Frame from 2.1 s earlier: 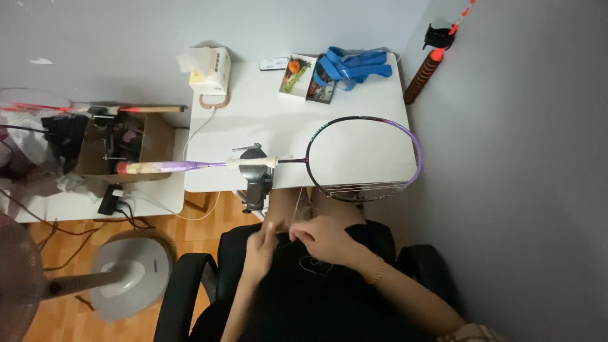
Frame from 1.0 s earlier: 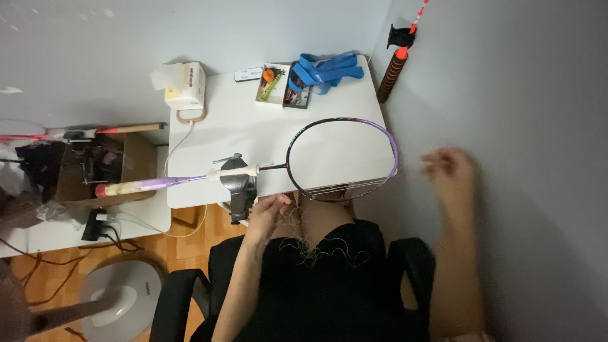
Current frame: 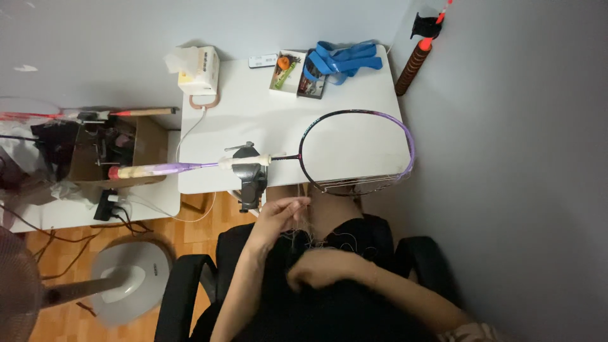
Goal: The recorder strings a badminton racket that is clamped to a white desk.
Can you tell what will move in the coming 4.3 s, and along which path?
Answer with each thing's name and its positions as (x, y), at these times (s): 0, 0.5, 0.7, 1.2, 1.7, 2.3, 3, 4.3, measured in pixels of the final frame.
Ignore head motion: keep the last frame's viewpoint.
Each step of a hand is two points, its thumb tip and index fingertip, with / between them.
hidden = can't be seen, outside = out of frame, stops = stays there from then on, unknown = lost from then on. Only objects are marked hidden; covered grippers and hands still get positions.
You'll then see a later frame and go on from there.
left hand: (289, 205)/(302, 202) (298, 234)/(304, 224) (296, 201)/(306, 198) (292, 230)/(306, 220) (303, 257)/(314, 254) (298, 203)/(304, 209) (302, 202)/(307, 192) (294, 211)/(298, 196)
right hand: (309, 278)/(298, 285) (305, 224)/(299, 230) (326, 268)/(322, 276) (314, 244)/(307, 251) (307, 214)/(300, 197) (335, 252)/(332, 249) (329, 264)/(327, 270) (320, 204)/(315, 205)

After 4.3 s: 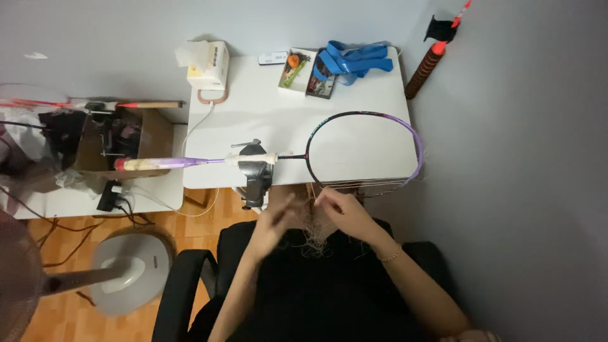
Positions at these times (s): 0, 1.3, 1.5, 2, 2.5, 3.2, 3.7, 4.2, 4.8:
left hand: (297, 212)/(301, 197) (285, 189)/(288, 200) (290, 192)/(292, 205) (289, 194)/(290, 206) (285, 194)/(287, 205) (199, 257)/(211, 262) (249, 249)/(260, 257) (302, 258)/(303, 256) (261, 221)/(267, 222)
right hand: (324, 205)/(318, 206) (503, 173)/(499, 181) (527, 189)/(517, 189) (538, 234)/(534, 244) (544, 240)/(537, 233) (433, 151)/(429, 150) (510, 185)/(516, 178) (302, 202)/(294, 203) (307, 207)/(307, 190)

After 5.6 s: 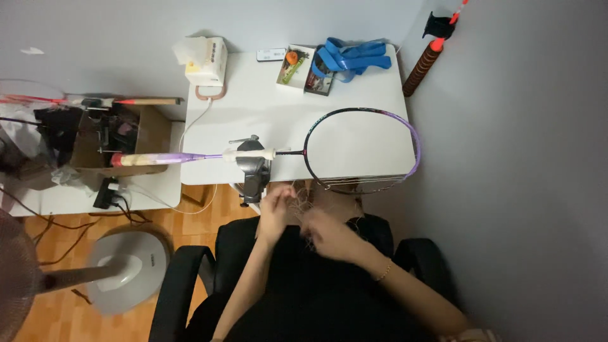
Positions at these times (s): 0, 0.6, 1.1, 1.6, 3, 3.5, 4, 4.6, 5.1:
white badminton string: (304, 211) (311, 230) (309, 224) (309, 223) (311, 226) (318, 233) stops
left hand: (287, 195)/(296, 191) (284, 203)/(293, 190) (295, 167)/(298, 166) (297, 163)/(300, 165) (310, 163)/(314, 162) (327, 133)/(329, 137) (415, 142)/(414, 144) (406, 155)/(405, 154) (417, 154)/(417, 148)
right hand: (318, 238)/(309, 240) (299, 175)/(290, 177) (309, 184)/(307, 192) (306, 186)/(305, 192) (307, 190)/(306, 194) (303, 197)/(300, 192) (305, 211)/(311, 200) (305, 208)/(310, 198) (301, 203)/(308, 196)

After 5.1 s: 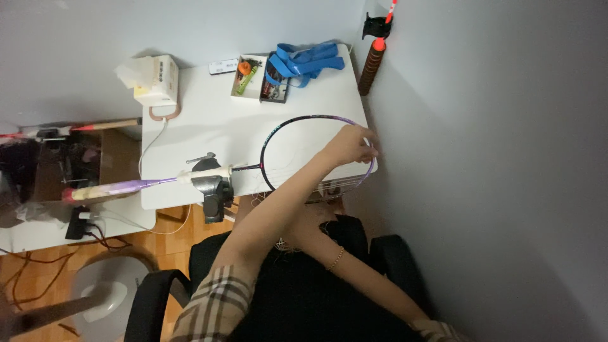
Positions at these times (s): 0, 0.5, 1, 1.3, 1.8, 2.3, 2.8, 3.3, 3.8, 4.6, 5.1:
white badminton string: (283, 242) (269, 208) (292, 244) (274, 240) (273, 236) (283, 226) (280, 236) (280, 213) (275, 205) (276, 212) (276, 198)
left hand: (375, 151)/(376, 145) (371, 155)/(376, 149) (354, 193)/(349, 202) (278, 164)/(289, 167) (200, 161)/(211, 165) (200, 99)/(204, 100) (271, 173)/(277, 170) (291, 142)/(303, 141) (269, 125)/(283, 119) (314, 186)/(316, 187) (143, 59)/(150, 52)
right hand: (263, 213)/(271, 205) (295, 230)/(290, 204) (397, 158)/(380, 145) (362, 206)/(359, 229) (321, 188)/(311, 183) (370, 152)/(366, 159) (232, 216)/(212, 217) (392, 148)/(374, 137) (379, 150)/(368, 163) (233, 263)/(228, 267) (385, 148)/(388, 157)

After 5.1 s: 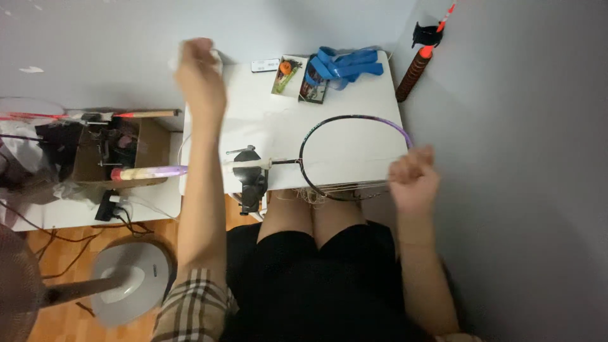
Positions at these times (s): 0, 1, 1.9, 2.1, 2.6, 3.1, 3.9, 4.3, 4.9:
white badminton string: (312, 195) (310, 189) (306, 195) (305, 191) (308, 196) (306, 196) (314, 205) (319, 206) (314, 195)
left hand: (202, 53)/(209, 48) (329, 144)/(336, 142) (241, 79)/(256, 74) (166, 33)/(168, 27) (347, 155)/(353, 159) (332, 108)/(329, 112) (313, 113)/(312, 115) (319, 105)/(315, 110) (314, 103)/(313, 107)
right hand: (423, 155)/(425, 164) (280, 204)/(288, 192) (365, 163)/(360, 144) (427, 151)/(415, 153) (356, 173)/(345, 168) (316, 202)/(310, 202) (329, 246)/(327, 249) (370, 289)/(372, 288) (342, 249)/(335, 226)

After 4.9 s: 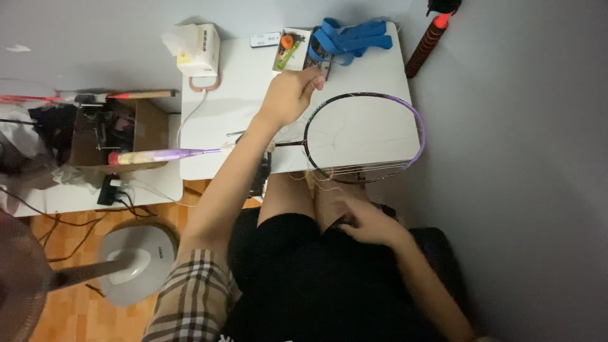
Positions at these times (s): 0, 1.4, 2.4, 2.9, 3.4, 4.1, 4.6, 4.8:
white badminton string: (318, 178) (311, 175) (314, 176) (315, 176) (312, 175) (312, 178) (311, 176) (307, 171)
left hand: (317, 80)/(317, 84) (305, 160)/(303, 158) (306, 162)/(301, 161) (302, 161)/(303, 159) (294, 160)/(295, 159) (294, 159)/(298, 160) (298, 162)/(298, 157) (302, 168)/(301, 160)
right hand: (347, 231)/(339, 209) (314, 171)/(309, 170) (310, 181)/(304, 178) (309, 183)/(302, 183) (304, 180)/(295, 182) (312, 183)/(307, 192) (321, 206)/(320, 201) (309, 173)/(310, 167)

